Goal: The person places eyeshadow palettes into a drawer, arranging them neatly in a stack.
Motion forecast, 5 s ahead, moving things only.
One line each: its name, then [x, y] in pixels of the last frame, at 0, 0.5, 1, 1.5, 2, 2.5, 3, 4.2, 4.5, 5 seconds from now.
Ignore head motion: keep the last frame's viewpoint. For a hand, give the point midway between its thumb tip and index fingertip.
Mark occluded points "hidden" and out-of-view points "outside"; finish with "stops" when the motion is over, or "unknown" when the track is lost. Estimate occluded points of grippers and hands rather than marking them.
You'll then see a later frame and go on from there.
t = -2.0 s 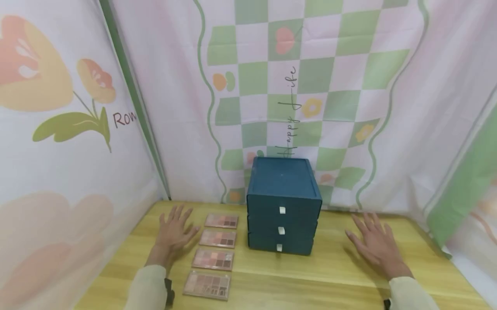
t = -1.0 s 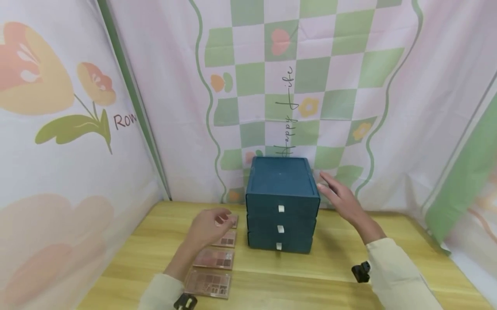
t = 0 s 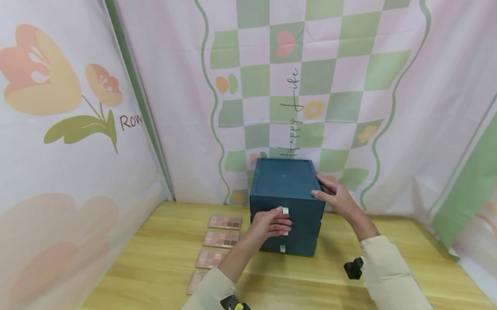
teal drawer with white pull tab: [286, 208] [286, 208] [286, 207] [287, 209] [288, 214] [288, 220] [289, 228] [292, 246] stops
left hand: [297, 211] [301, 211] [302, 212] [302, 213] [303, 220] [305, 227] [307, 237] [310, 261] stops

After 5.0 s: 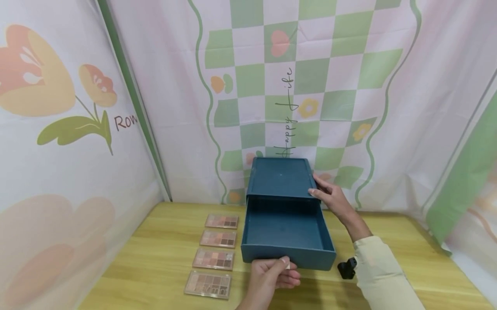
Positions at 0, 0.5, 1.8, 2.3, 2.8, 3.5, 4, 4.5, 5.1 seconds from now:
left hand: [303, 261] [300, 272] [218, 204] [224, 214] [222, 219] [223, 221] stops

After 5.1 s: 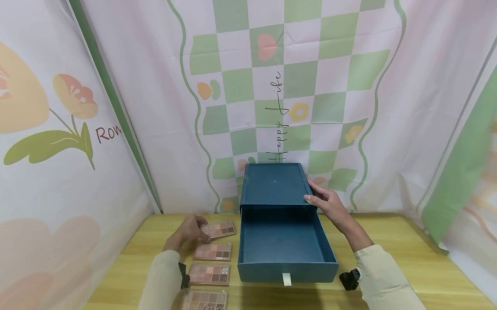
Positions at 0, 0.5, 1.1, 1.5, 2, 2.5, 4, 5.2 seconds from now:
pink eyeshadow palette: [218, 230] [218, 225] [216, 221] [212, 218] [213, 209] [216, 204] [245, 212] [284, 233]
left hand: [219, 233] [218, 228] [215, 224] [212, 220] [210, 214] [212, 209] [240, 215] [281, 232]

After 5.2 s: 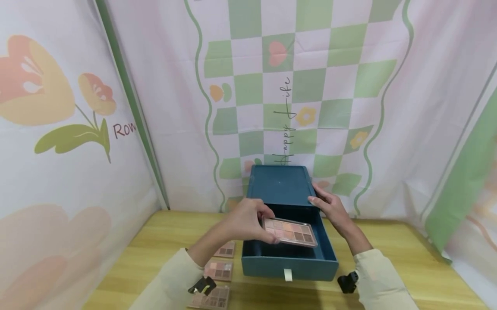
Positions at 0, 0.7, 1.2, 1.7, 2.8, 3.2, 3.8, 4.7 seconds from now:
pink eyeshadow palette: [289, 232] [297, 238] [297, 240] stops
left hand: [286, 231] [295, 236] [295, 237] [290, 243] [247, 207] [229, 207] [217, 218] [215, 244]

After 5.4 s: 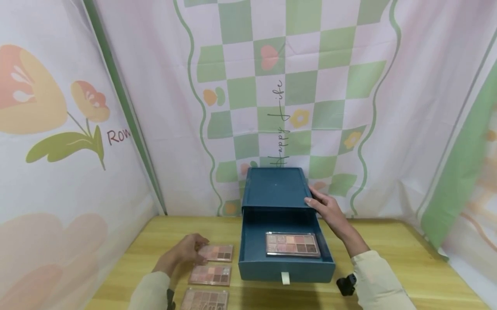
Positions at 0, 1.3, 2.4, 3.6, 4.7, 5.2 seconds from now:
pink eyeshadow palette: [214, 253] [214, 250] [216, 237] [212, 225] [219, 220] [240, 222]
left hand: [218, 253] [217, 252] [216, 238] [212, 228] [218, 224] [239, 223]

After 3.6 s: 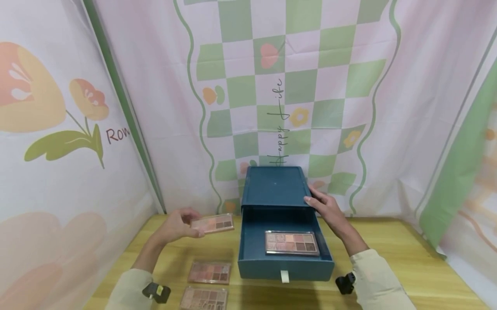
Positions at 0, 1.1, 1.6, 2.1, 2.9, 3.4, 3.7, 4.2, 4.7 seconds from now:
pink eyeshadow palette: [212, 224] [219, 219] [240, 221] [258, 222] [287, 237] [294, 239] stops
left hand: [211, 227] [217, 223] [239, 222] [256, 223] [285, 235] [293, 239] [293, 239] [292, 233] [278, 227]

